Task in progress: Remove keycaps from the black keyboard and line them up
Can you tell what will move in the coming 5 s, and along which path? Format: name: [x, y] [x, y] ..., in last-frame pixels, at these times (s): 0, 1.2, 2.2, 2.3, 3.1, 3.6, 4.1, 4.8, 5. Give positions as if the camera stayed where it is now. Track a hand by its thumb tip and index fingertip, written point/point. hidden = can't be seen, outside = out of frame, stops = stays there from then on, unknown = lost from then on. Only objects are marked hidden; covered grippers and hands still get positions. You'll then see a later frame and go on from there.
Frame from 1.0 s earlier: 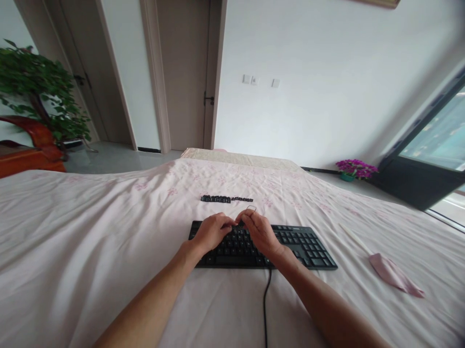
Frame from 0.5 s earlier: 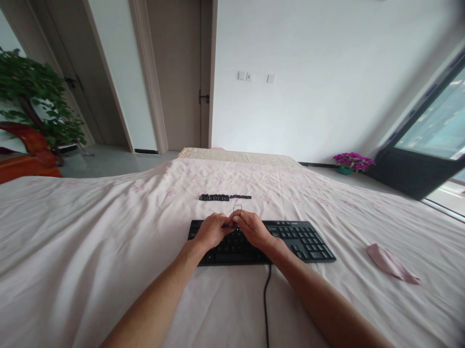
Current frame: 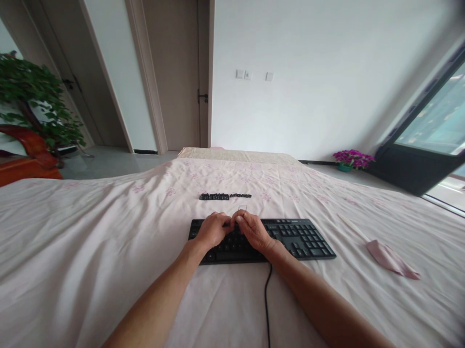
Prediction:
wire keycap puller with black handle: [239, 223] [242, 223] [228, 241] stops
black keycap: hidden [230, 220] [232, 219] [232, 219] [235, 196] [235, 198] [231, 197] [222, 201] [218, 201]
left hand: [232, 228]/[233, 230] [229, 222]/[232, 211] [232, 220]/[229, 205] [232, 220]/[229, 204] [225, 215]/[228, 207] [225, 216]/[228, 208] [226, 215]/[229, 209] [221, 203]/[220, 198] [219, 201]/[220, 199]
right hand: [236, 217]/[234, 224] [245, 216]/[238, 220] [237, 219]/[232, 218] [236, 219]/[233, 219] [236, 196]/[236, 196] [240, 197]/[238, 197] [232, 197]/[234, 197] [226, 199]/[228, 205] [223, 201]/[224, 207]

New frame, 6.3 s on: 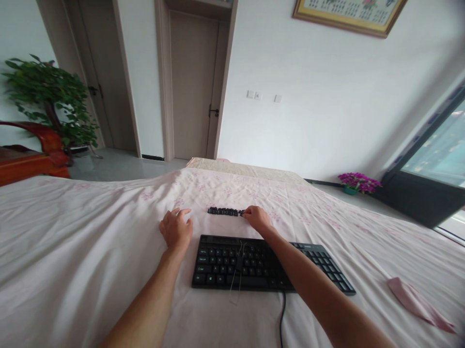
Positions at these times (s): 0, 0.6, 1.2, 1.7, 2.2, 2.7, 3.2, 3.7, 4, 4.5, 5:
wire keycap puller with black handle: [240, 263] [240, 263] [240, 263] [240, 263] [238, 266] [256, 262] [258, 240] [255, 242] stops
left hand: [188, 219]/[189, 211] [189, 220]/[192, 213] [189, 220]/[192, 213] [189, 220]/[192, 213] [190, 220]/[195, 213] [202, 219]/[208, 213] [243, 244]/[250, 242] [250, 251]/[252, 246] [254, 253]/[253, 247] stops
right hand: [245, 215]/[245, 214] [247, 216]/[245, 214] [244, 213]/[243, 213] [244, 210]/[243, 211] [259, 286]/[231, 259] [256, 259]/[250, 259] [262, 231]/[256, 235] [258, 239]/[255, 244] [262, 240]/[257, 244] [263, 244]/[257, 246] [261, 240]/[256, 243]

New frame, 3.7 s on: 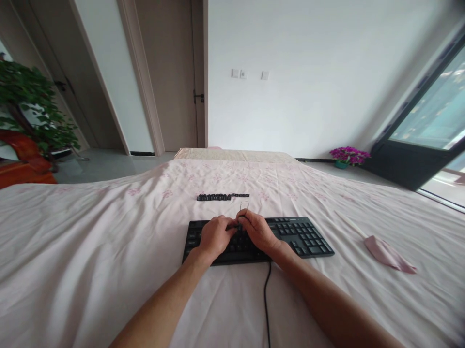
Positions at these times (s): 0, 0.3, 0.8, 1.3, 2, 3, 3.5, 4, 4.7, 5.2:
wire keycap puller with black handle: [240, 221] [244, 222] [242, 223] [243, 222] [245, 222] [242, 228] [234, 244] stops
black keycap: hidden hidden hidden hidden hidden [230, 215] [226, 217] [231, 220] [235, 196] [235, 197]
left hand: [236, 230]/[238, 225] [240, 230]/[239, 226] [241, 230]/[238, 226] [243, 230]/[238, 228] [244, 227]/[242, 229] [229, 217]/[235, 208] [225, 219]/[227, 204] [226, 225]/[238, 209] [190, 212]/[193, 203] [191, 211]/[195, 205]
right hand: [241, 218]/[238, 223] [244, 218]/[240, 222] [245, 221]/[240, 224] [244, 218]/[239, 222] [246, 218]/[244, 223] [245, 227]/[236, 225] [244, 229]/[229, 224] [235, 225]/[233, 223] [237, 197]/[238, 197] [236, 197]/[237, 198]

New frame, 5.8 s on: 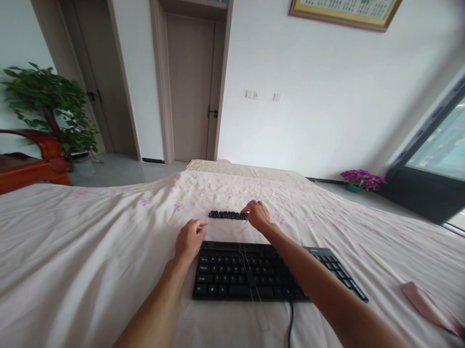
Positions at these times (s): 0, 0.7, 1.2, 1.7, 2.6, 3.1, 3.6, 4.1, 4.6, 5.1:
wire keycap puller with black handle: [250, 276] [250, 276] [250, 276] [250, 276] [250, 276] [250, 276] [253, 286] [282, 238] [271, 246] [264, 249]
left hand: [203, 229]/[208, 224] [203, 229]/[208, 224] [203, 229]/[208, 224] [202, 229]/[208, 224] [203, 229]/[208, 225] [203, 229]/[209, 226] [203, 231]/[207, 227] [240, 226]/[243, 223] [255, 245]/[260, 244] [258, 249]/[258, 250]
right hand: [252, 214]/[242, 213] [250, 213]/[238, 211] [248, 212]/[238, 211] [252, 212]/[241, 210] [252, 212]/[241, 210] [260, 234]/[250, 231] [264, 316]/[250, 304] [293, 232]/[283, 238] [280, 241]/[271, 247] [270, 243]/[264, 251]

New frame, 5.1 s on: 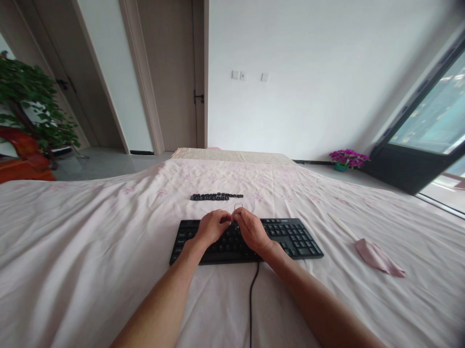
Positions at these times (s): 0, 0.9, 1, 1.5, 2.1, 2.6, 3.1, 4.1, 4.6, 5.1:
wire keycap puller with black handle: [237, 221] [239, 222] [239, 222] [240, 221] [241, 221] [223, 239] stops
black keycap: hidden hidden hidden hidden hidden [230, 216] [231, 216] [232, 197] stops
left hand: [230, 222]/[232, 223] [231, 227]/[234, 226] [233, 229]/[234, 227] [238, 224]/[233, 228] [234, 229]/[238, 225] [228, 215]/[228, 205] [230, 216]/[228, 203] [221, 206]/[222, 202] stops
right hand: [236, 214]/[233, 222] [240, 215]/[235, 222] [240, 215]/[235, 222] [241, 216]/[235, 224] [244, 215]/[236, 219] [221, 247]/[221, 239] [234, 220]/[230, 214] [235, 196]/[234, 196] [234, 197]/[232, 196] [232, 209]/[225, 208]

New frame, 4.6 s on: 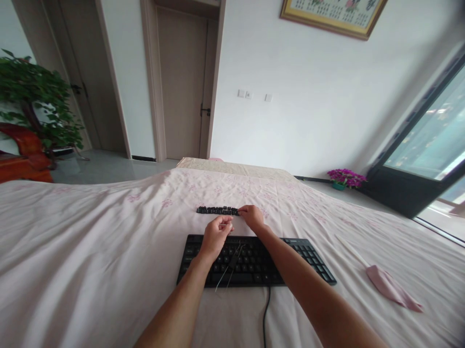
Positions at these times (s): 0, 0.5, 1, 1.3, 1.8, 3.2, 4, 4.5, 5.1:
wire keycap puller with black handle: [234, 260] [234, 260] [236, 273] [264, 226] [260, 233] [255, 243] [257, 249] [248, 267] [248, 267]
left hand: [233, 222]/[233, 219] [234, 222]/[233, 219] [235, 224]/[235, 221] [235, 227]/[237, 223] [237, 229]/[239, 225] [256, 247]/[254, 248] [247, 245]/[255, 236] [239, 239]/[242, 222] [241, 243]/[240, 215]
right hand: [241, 212]/[239, 211] [243, 226]/[236, 225] [239, 285]/[230, 278] [268, 226]/[264, 225] [263, 232]/[258, 234] [258, 240]/[255, 242] [260, 249]/[252, 243] [257, 254]/[241, 247] [245, 238]/[242, 235]

